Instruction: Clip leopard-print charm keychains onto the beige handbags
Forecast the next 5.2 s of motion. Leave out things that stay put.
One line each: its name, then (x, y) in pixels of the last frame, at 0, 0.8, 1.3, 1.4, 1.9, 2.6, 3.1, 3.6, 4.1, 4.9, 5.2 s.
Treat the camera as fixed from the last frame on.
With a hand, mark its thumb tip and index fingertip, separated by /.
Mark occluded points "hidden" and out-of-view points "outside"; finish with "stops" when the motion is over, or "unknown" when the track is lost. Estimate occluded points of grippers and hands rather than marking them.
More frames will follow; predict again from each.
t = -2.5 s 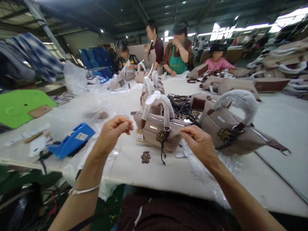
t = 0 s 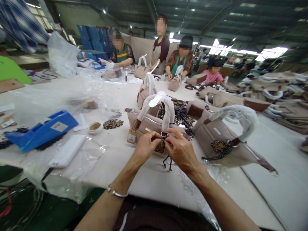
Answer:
left hand: (160, 139)/(162, 139) (160, 137)/(161, 140) (157, 135)/(158, 137) (156, 133)/(155, 135) (157, 132)/(158, 135) (158, 135)/(162, 133) (160, 137)/(162, 130) (159, 132)/(157, 129) (159, 139)/(163, 130) (161, 136)/(157, 131) (160, 137)/(157, 134)
right hand: (168, 140)/(165, 143) (165, 139)/(162, 141) (168, 139)/(167, 137) (170, 139)/(169, 136) (169, 135)/(167, 134) (167, 132)/(168, 134) (167, 133)/(166, 134) (166, 135)/(163, 134) (165, 137)/(162, 134) (167, 134)/(167, 130) (164, 134)/(163, 140)

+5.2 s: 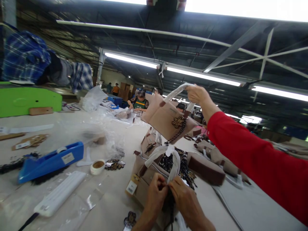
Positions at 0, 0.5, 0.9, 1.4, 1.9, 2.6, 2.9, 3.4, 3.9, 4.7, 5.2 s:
leopard-print charm keychain with black cord: (169, 200) (168, 200) (165, 202) (164, 203) (167, 203) (171, 204) (172, 203) (169, 210) (167, 211) (169, 207) (169, 210)
left hand: (167, 187)/(164, 183) (166, 185)/(167, 189) (163, 179)/(166, 180) (165, 181)/(167, 184) (178, 206)/(182, 200) (176, 194)/(175, 200) (172, 188)/(170, 189) (170, 190)/(168, 193) (170, 192)/(167, 195) (172, 194)/(169, 201) (174, 196)/(172, 203)
right hand: (172, 184)/(170, 192) (175, 182)/(173, 182) (174, 184)/(170, 184) (172, 183)/(170, 184) (178, 186)/(178, 190) (189, 180)/(191, 182) (183, 187)/(181, 186) (174, 194)/(171, 194) (173, 195)/(170, 198) (176, 196)/(174, 202) (177, 199)/(174, 205)

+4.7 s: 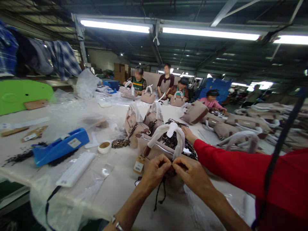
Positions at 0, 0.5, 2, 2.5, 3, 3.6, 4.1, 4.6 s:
beige handbag with white-wrapped handles and paper tag: (161, 157) (161, 157) hidden (193, 107) (173, 107) stops
beige handbag with white-wrapped handles: (136, 130) (136, 130) (137, 129) (138, 129) (137, 131) (141, 138) (142, 143) (146, 143)
leopard-print charm keychain with black cord: (169, 173) (170, 175) hidden (190, 98) hidden hidden hidden hidden
leopard-print charm keychain with black cord: hidden hidden hidden hidden hidden (143, 142) (150, 150) (149, 152)
left hand: (172, 163)/(170, 168) (174, 164)/(173, 170) (135, 129)/(136, 127) (136, 128)/(136, 127) (136, 130)/(136, 130) (149, 136)/(147, 136) (150, 154)/(150, 147) (160, 178)/(162, 180)

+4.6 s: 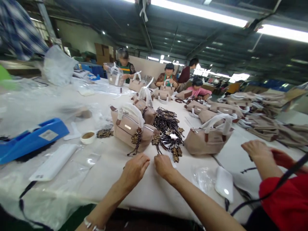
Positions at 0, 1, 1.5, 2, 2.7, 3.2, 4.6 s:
thin clear plastic loop fastener: hidden (169, 156) (180, 126) (147, 142) hidden hidden hidden
left hand: (147, 162)/(149, 163) (176, 166)/(175, 175) (173, 180)/(174, 165) (137, 141)/(135, 139) (136, 139)/(137, 137) stops
right hand: (157, 163)/(155, 164) (172, 143)/(174, 144) (187, 129)/(188, 127) (150, 144)/(148, 147) (141, 137)/(140, 140) (140, 136)/(140, 139) (136, 137)/(134, 140)

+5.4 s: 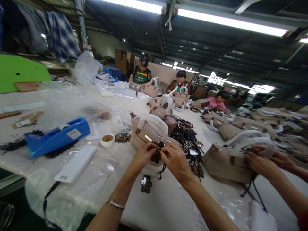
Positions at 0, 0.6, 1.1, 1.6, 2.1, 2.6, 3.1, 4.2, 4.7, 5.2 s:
leopard-print charm keychain with black cord: (156, 157) (157, 156) (159, 150) (159, 153) (162, 155) (162, 157) (161, 155) (161, 160) (158, 158) (159, 158)
left hand: (157, 149)/(158, 149) (157, 148)/(158, 150) (153, 142)/(154, 144) (155, 140)/(154, 141) (159, 146)/(159, 140) (159, 145)/(158, 140) (160, 145)/(158, 141) (162, 148)/(164, 147) (159, 142)/(161, 144) (160, 141)/(162, 144)
right hand: (163, 150)/(162, 154) (161, 149)/(161, 155) (170, 138)/(168, 138) (165, 145)/(165, 141) (165, 147)/(166, 145) (164, 145)/(162, 145) (164, 143)/(161, 143) (164, 145)/(163, 146) (165, 143)/(163, 142) (165, 139)/(165, 141)

